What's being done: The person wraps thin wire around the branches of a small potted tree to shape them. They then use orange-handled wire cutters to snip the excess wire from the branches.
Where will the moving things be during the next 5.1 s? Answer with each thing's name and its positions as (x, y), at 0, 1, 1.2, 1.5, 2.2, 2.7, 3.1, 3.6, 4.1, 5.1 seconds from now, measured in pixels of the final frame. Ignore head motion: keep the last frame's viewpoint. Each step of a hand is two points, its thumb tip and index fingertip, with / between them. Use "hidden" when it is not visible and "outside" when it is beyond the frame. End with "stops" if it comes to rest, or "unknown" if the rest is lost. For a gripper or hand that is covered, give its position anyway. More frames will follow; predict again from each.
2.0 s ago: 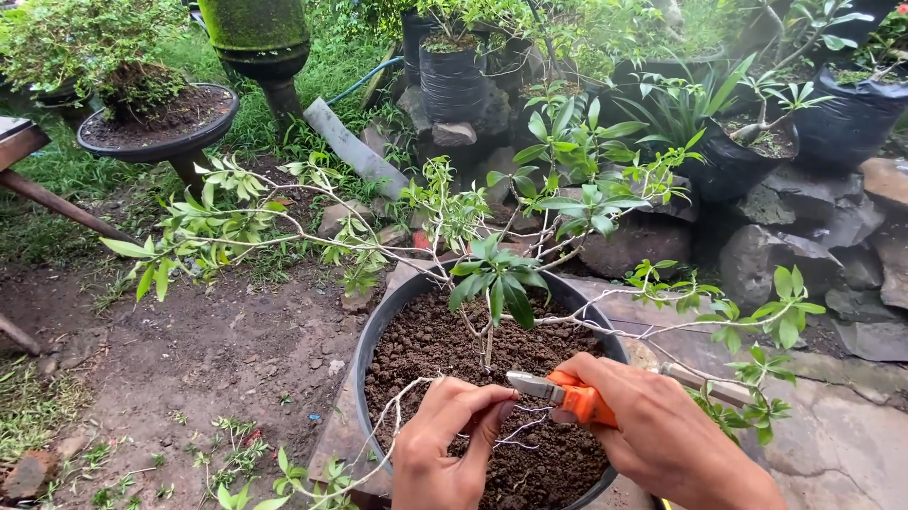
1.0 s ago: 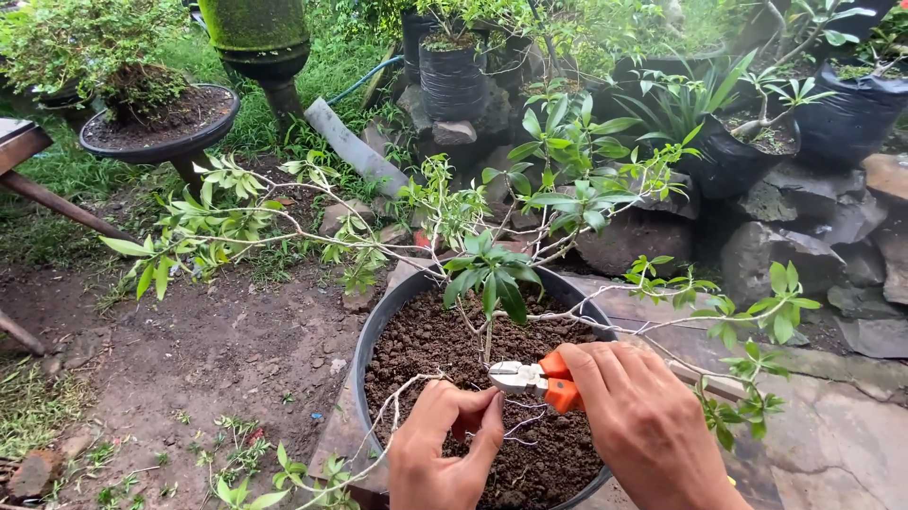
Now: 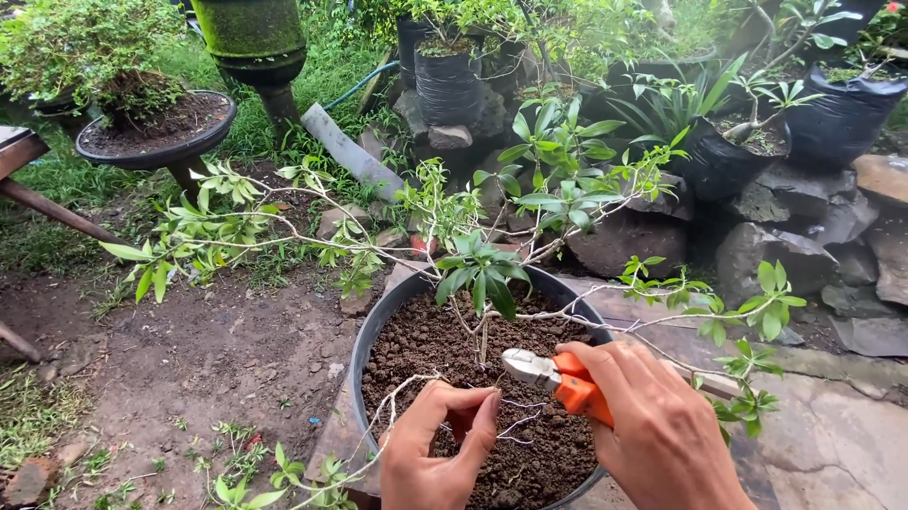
orange-handled wire cutters: (560, 378) (538, 383) (543, 380) (534, 382) (539, 390) (533, 390) (540, 394) (539, 380) (542, 390) (565, 394)
thin silver wire piece: (501, 381) (500, 371) (495, 375) (501, 390) (505, 396) (504, 368) (506, 365) (514, 402) stops
right hand: (596, 405)/(565, 355) (577, 390)/(548, 350) (580, 393)/(549, 352) (574, 394)/(540, 354) (542, 418)/(517, 362) (554, 406)/(517, 361) (554, 417)/(523, 368) (555, 386)/(525, 350) (574, 417)/(531, 363) (570, 429)/(549, 372)

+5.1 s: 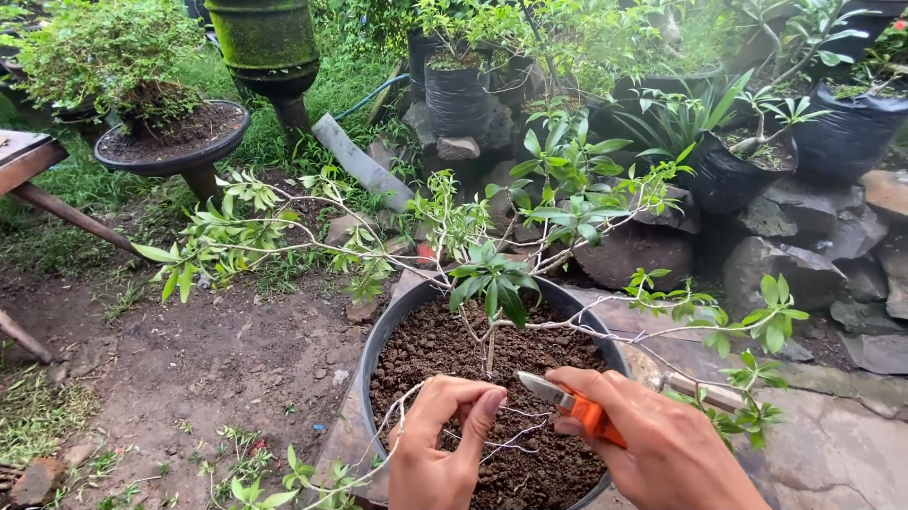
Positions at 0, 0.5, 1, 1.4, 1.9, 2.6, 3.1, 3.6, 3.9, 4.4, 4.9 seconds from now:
orange-handled wire cutters: (570, 402) (576, 448) (565, 447) (572, 451) (579, 440) (570, 422) (564, 402) (570, 405) (570, 423) stops
thin silver wire piece: (522, 411) (506, 393) (517, 398) (512, 425) (532, 398) (523, 415) (520, 413) (514, 384) (520, 384) (526, 393) (526, 395)
left hand: (499, 400)/(502, 393) (504, 407)/(509, 390) (513, 415)/(514, 396) (521, 424)/(526, 411) (521, 420)/(513, 418) (507, 414)/(508, 407) (487, 410)/(502, 407) (500, 410)/(500, 401) (506, 417)/(503, 418) (513, 423)/(502, 431) (512, 424)/(503, 438)
right hand: (575, 438)/(554, 380) (556, 481)/(582, 488) (548, 482)/(572, 489) (550, 489)/(554, 451) (555, 468)/(565, 425) (597, 445)/(552, 387) (612, 406)/(549, 366) (594, 424)/(549, 377) (570, 450)/(549, 396) (562, 462)/(548, 404) (559, 463)/(552, 406)

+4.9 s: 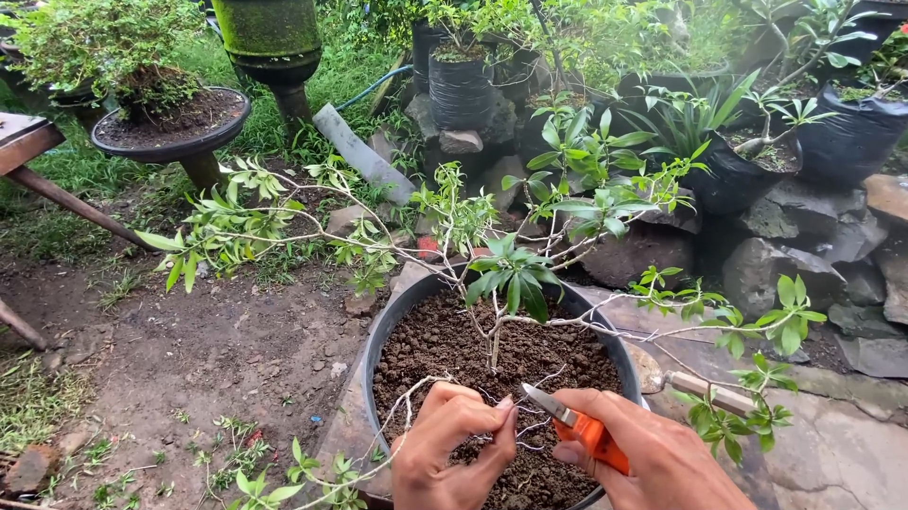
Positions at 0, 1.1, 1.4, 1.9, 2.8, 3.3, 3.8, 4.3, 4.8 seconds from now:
orange-handled wire cutters: (576, 424) (558, 400) (570, 393) (577, 394) (583, 406) (569, 404) (579, 393) (582, 388) (583, 378)
right hand: (563, 458)/(556, 401) (602, 425)/(552, 367) (590, 426)/(553, 360) (594, 422)/(562, 361) (574, 432)/(562, 372) (610, 444)/(558, 376) (600, 419)/(562, 354) (607, 412)/(564, 350) (618, 395)/(577, 351)

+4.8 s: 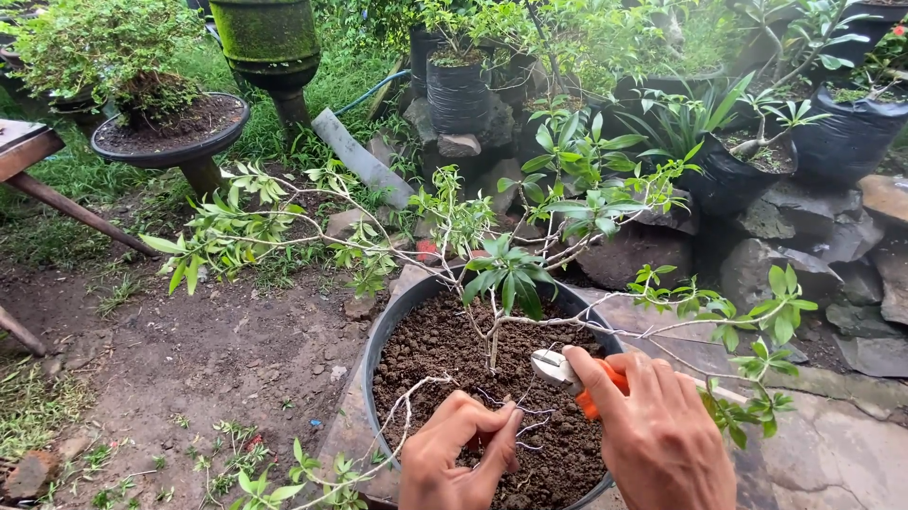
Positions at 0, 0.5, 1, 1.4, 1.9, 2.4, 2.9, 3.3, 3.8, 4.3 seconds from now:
orange-handled wire cutters: (582, 378) (630, 411) (637, 473) outside (632, 508) (675, 476) (612, 426) (587, 400) (564, 417) (567, 418)
thin silver wire piece: (533, 380) (545, 376) (557, 376) (552, 431) (547, 426) stops
short thin silver wire piece: hidden hidden hidden (536, 413) (520, 413) (542, 398) (521, 407) (505, 399) (508, 390) (512, 392)
left hand: (517, 419)/(517, 429) (514, 412)/(519, 420) (535, 415)/(529, 412) (516, 432)/(526, 407) (517, 460)/(510, 446) (534, 423)/(534, 410) (512, 407)/(510, 404) (507, 409)/(498, 421) (508, 415)/(497, 422) (512, 416)/(500, 425)
right hand: (617, 395)/(576, 352) (612, 441)/(611, 381) (626, 459)/(630, 478) (600, 474)/(590, 465) (605, 472)/(607, 465) (701, 461)/(658, 454) (618, 447)/(593, 395) (589, 433)/(579, 389) (572, 447)/(549, 394) (583, 447)/(553, 386)

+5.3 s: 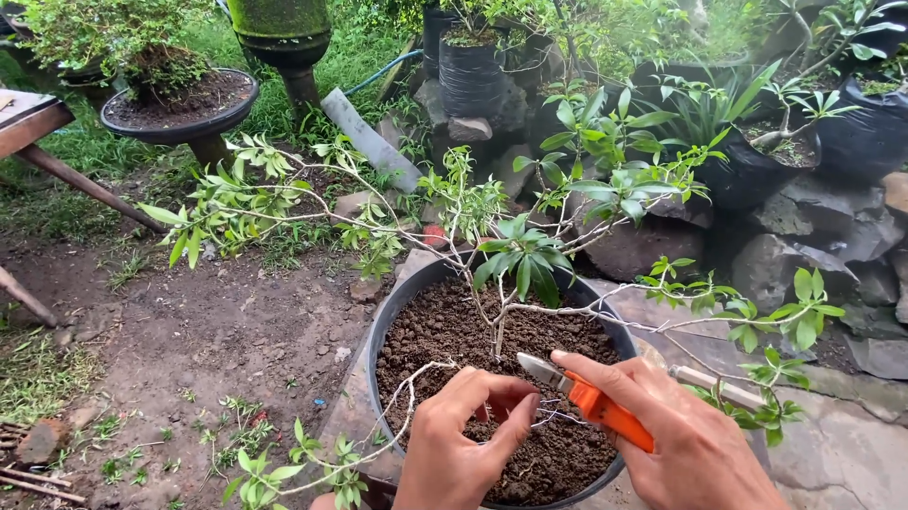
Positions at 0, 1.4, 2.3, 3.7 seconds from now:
short thin silver wire piece: (542, 398) (512, 373) (513, 375) (523, 395)
left hand: (534, 404)/(533, 396) (514, 404)/(504, 414) (514, 409)/(509, 411) (523, 418)/(514, 420)
right hand: (606, 429)/(562, 356) (605, 436)/(562, 371) (599, 443)/(554, 375) (567, 437)/(544, 395)

